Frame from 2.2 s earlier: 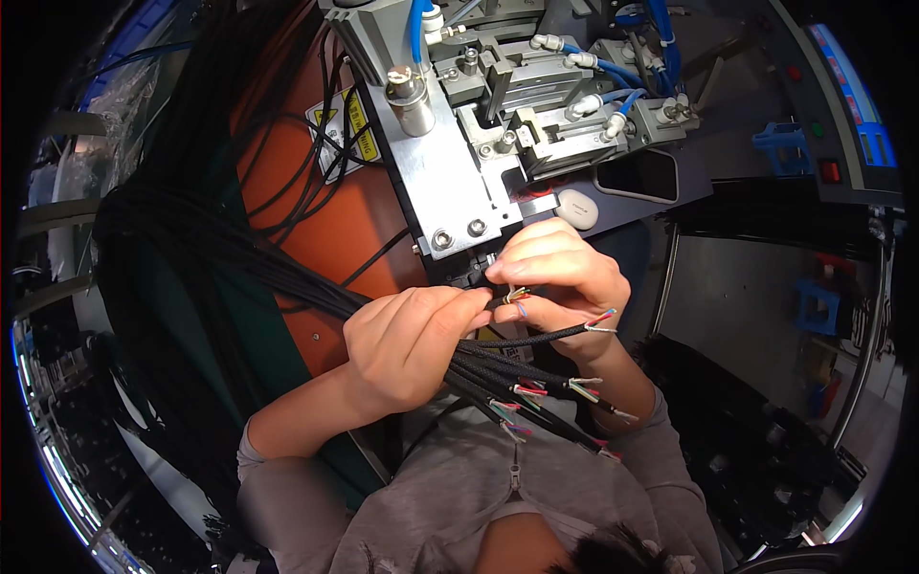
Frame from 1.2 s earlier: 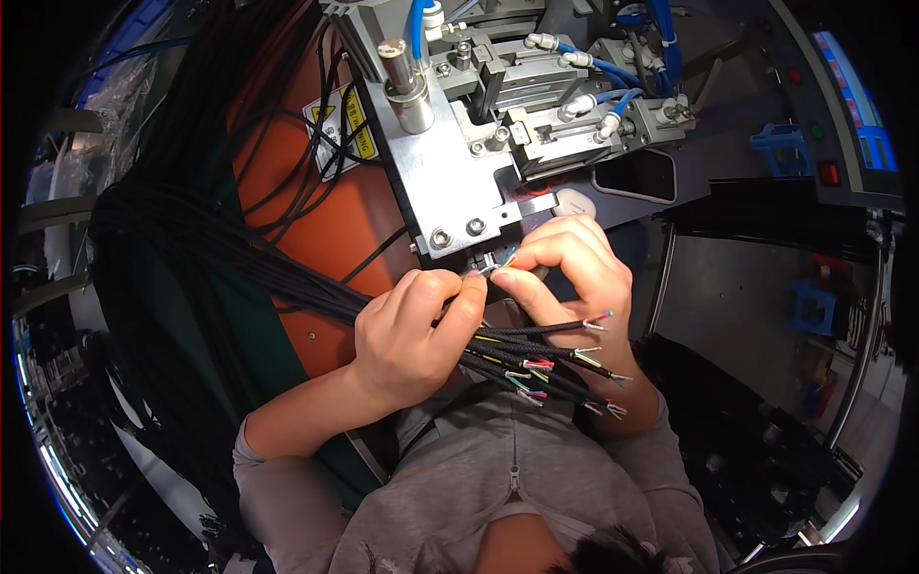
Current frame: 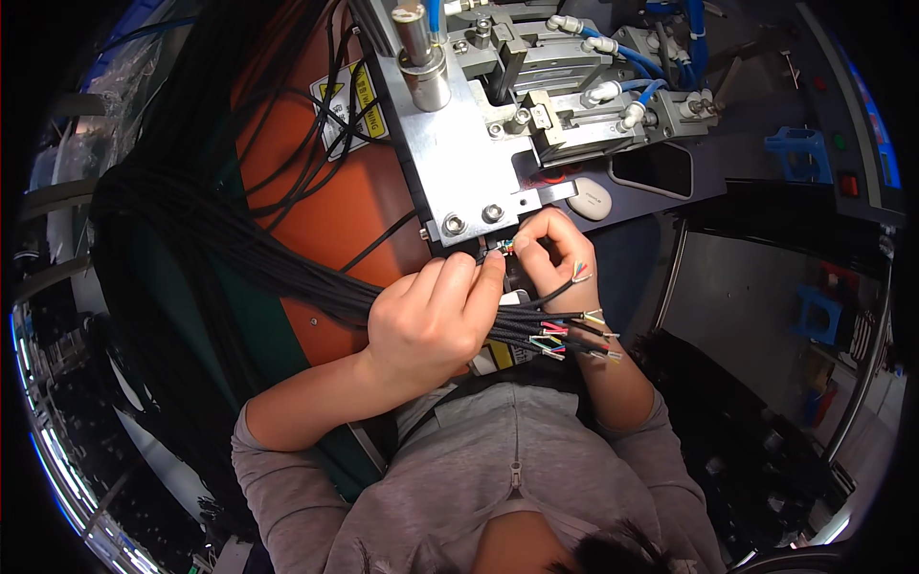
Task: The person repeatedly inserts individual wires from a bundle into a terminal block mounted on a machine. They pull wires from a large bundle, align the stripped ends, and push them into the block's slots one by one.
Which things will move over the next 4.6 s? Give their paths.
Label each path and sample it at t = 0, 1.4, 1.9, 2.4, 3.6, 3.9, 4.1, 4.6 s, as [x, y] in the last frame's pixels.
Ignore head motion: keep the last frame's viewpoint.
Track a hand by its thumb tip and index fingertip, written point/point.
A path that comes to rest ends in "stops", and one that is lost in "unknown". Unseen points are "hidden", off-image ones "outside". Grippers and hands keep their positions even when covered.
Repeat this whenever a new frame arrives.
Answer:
black cable with colored wires: [563, 288] [506, 298] [495, 273] [500, 268] [500, 253] [496, 253] [492, 250] hidden
left hand: [469, 286]/[494, 255] [489, 305]/[484, 275] [490, 293]/[481, 272] [478, 293]/[492, 265] [474, 295]/[493, 259] [469, 285]/[495, 254] [474, 279]/[492, 250] [469, 295]/[480, 264]
right hand: [515, 244]/[524, 246] [507, 309]/[535, 274] [498, 273]/[515, 256] [518, 273]/[531, 264] [520, 251]/[531, 257] [518, 242]/[522, 244] [516, 239]/[522, 241] [551, 314]/[563, 289]

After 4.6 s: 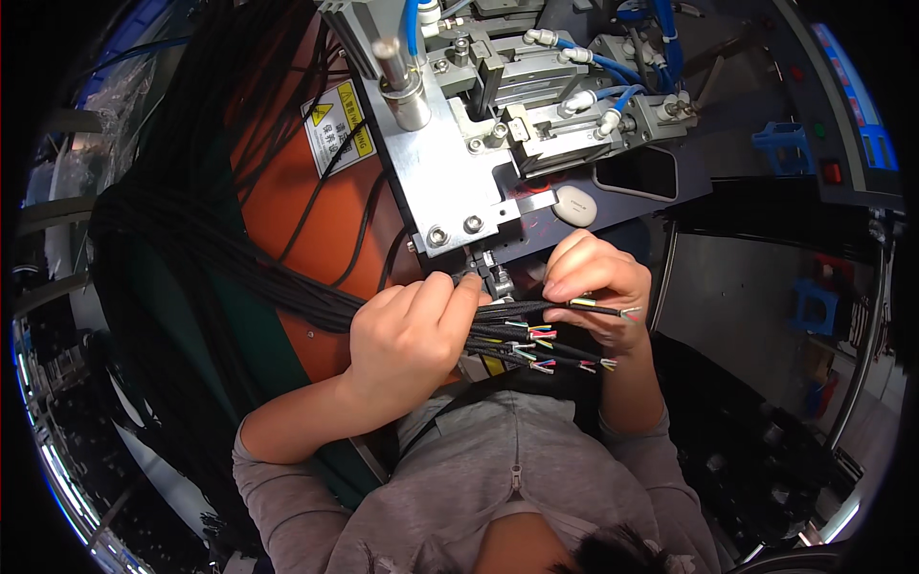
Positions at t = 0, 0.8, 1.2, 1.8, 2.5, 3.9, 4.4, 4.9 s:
black cable with colored wires: [589, 309] [501, 288] [494, 290] [500, 274] [489, 264] hidden hidden hidden
black cable with colored wires: hidden [567, 322] [560, 334] [562, 329] [555, 331] [493, 285] [481, 284] [492, 273]
left hand: [459, 305]/[468, 274] [482, 308]/[475, 284] [482, 312]/[480, 292] [466, 310]/[493, 277] [458, 309]/[488, 266] [488, 304]/[482, 279] [479, 298]/[467, 286] [467, 307]/[484, 272]
right hand: [538, 320]/[549, 295] [496, 292]/[511, 273] [498, 291]/[501, 272] [519, 285]/[534, 277] [507, 259]/[515, 262] [497, 290]/[521, 257] [492, 276]/[506, 271] [505, 284]/[521, 275]

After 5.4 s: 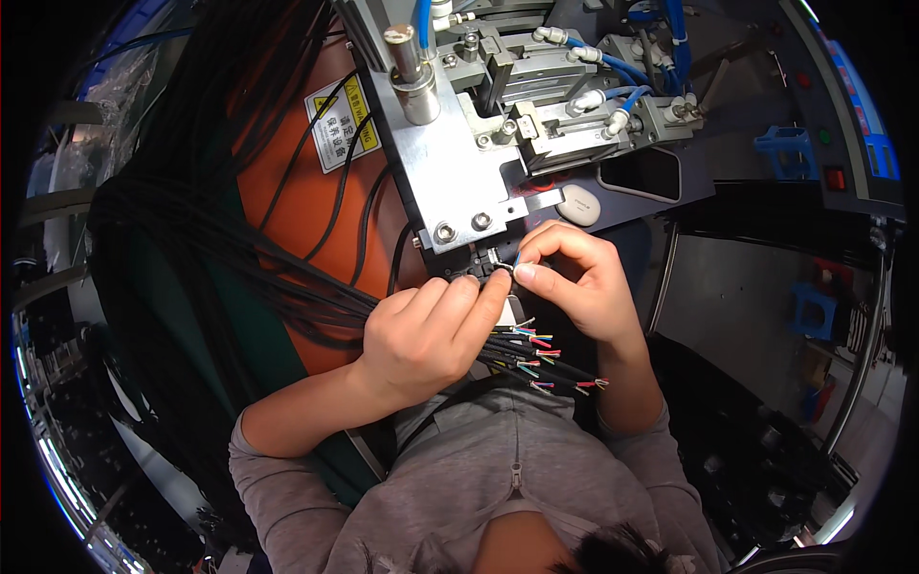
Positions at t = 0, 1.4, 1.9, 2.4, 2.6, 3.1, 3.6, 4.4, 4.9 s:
bundle of black cables: [319, 290] [309, 283] [312, 270] [311, 270] [311, 271] [317, 282] [320, 295] [313, 289] [307, 272]
black cable with colored wires: hidden [491, 305] [502, 279] [491, 281] [487, 277] [505, 268] [491, 260] [457, 258] hidden
black cable with colored wires: hidden hidden [505, 321] [507, 322] [508, 313] [515, 312] [510, 310] [503, 294] [516, 283]
left hand: [472, 315]/[494, 271] [462, 297]/[469, 270] [485, 294]/[480, 270] [483, 293]/[475, 284] [475, 295]/[473, 279] [466, 308]/[500, 272] [464, 303]/[485, 267] [441, 300]/[452, 265] [495, 318]/[498, 269]
right hand: [517, 274]/[522, 272] [504, 317]/[498, 296] [502, 281]/[519, 244] [492, 275]/[507, 262] [491, 265]/[518, 261] [523, 272]/[525, 264] [510, 259]/[518, 259] [509, 263]/[515, 243] [515, 294]/[551, 260]

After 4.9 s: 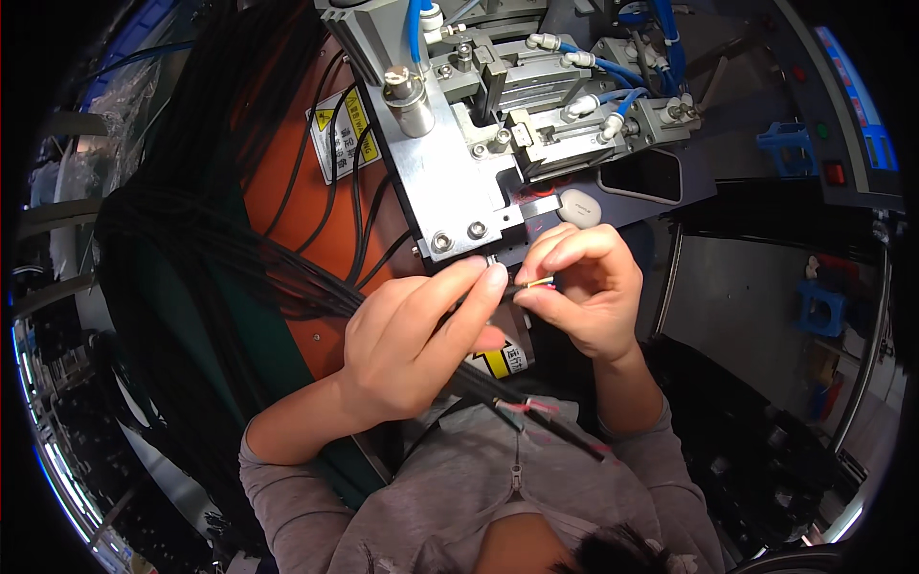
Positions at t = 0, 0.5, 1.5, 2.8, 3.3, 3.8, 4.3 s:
black cable with colored wires: [514, 288] [481, 295] [493, 266] [467, 262] hidden hidden hidden
black cable with colored wires: hidden hidden hidden hidden [501, 340] [500, 301] [500, 317]
left hand: [494, 323]/[495, 275] [481, 308]/[468, 292] [467, 307]/[495, 273] [447, 309]/[455, 281] [487, 333]/[484, 305] [492, 322]/[486, 293] [492, 327]/[486, 305]
right hand: [514, 299]/[547, 264] [481, 297]/[487, 278] [511, 260]/[515, 255] [513, 252]/[517, 245] [523, 353]/[518, 332] [502, 312]/[523, 280] [509, 336]/[535, 285]

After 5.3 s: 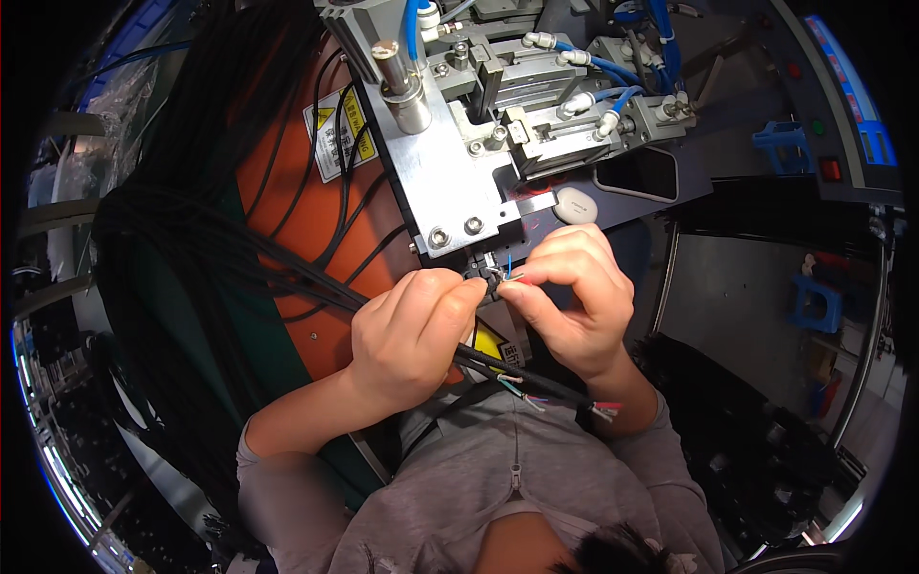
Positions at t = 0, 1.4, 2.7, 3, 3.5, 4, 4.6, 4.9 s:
bundle of black cables: [313, 280] [314, 292] [307, 276] [309, 278] [312, 277] [313, 280] [326, 297] [327, 297]
black cable with colored wires: [490, 286] [480, 261] hidden hidden hidden hidden hidden hidden
black cable with colored wires: hidden hidden [494, 297] [490, 302] [492, 285] [493, 283] [486, 264] [486, 265]
black cable with colored wires: hidden hidden [608, 411] [605, 414] [600, 396] [604, 371] [571, 368] [563, 363]
right hand: [498, 290]/[516, 272] [496, 256]/[498, 243] [497, 302]/[517, 276] [492, 307]/[502, 294] [496, 286]/[513, 274] [507, 298]/[524, 283] [507, 262]/[510, 260] [506, 255]/[513, 257]

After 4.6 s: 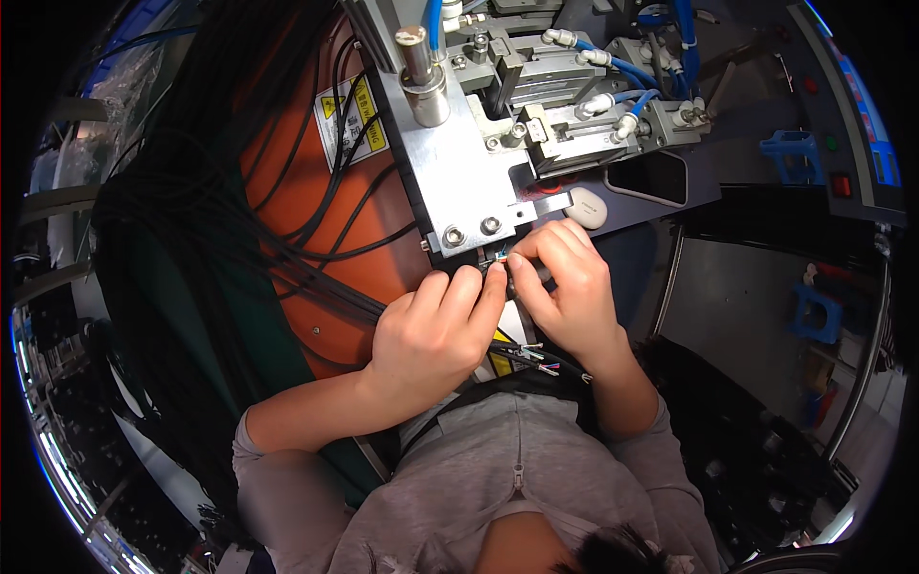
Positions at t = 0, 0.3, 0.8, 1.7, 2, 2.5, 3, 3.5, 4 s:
bundle of black cables: [330, 291] [331, 291] [325, 285] [316, 279] [310, 271] [322, 285] stops
black cable with colored wires: [577, 372] [570, 367] [571, 367] [609, 343] [597, 258] [500, 293] [498, 305] [498, 304] [488, 279]
left hand: [473, 304]/[492, 268] [470, 297]/[497, 264] [467, 289]/[484, 258] [454, 307]/[479, 272] [484, 334]/[476, 278] [488, 313]/[487, 285] [491, 315]/[486, 299] [490, 315]/[485, 294] [467, 294]/[473, 286]
right hand: [517, 261]/[520, 259] [515, 253]/[523, 256] [503, 252]/[513, 245] [608, 370]/[622, 328] [624, 259]/[628, 249] [510, 293]/[535, 262] [494, 317]/[519, 280] [500, 301]/[504, 287] [499, 277]/[521, 273]

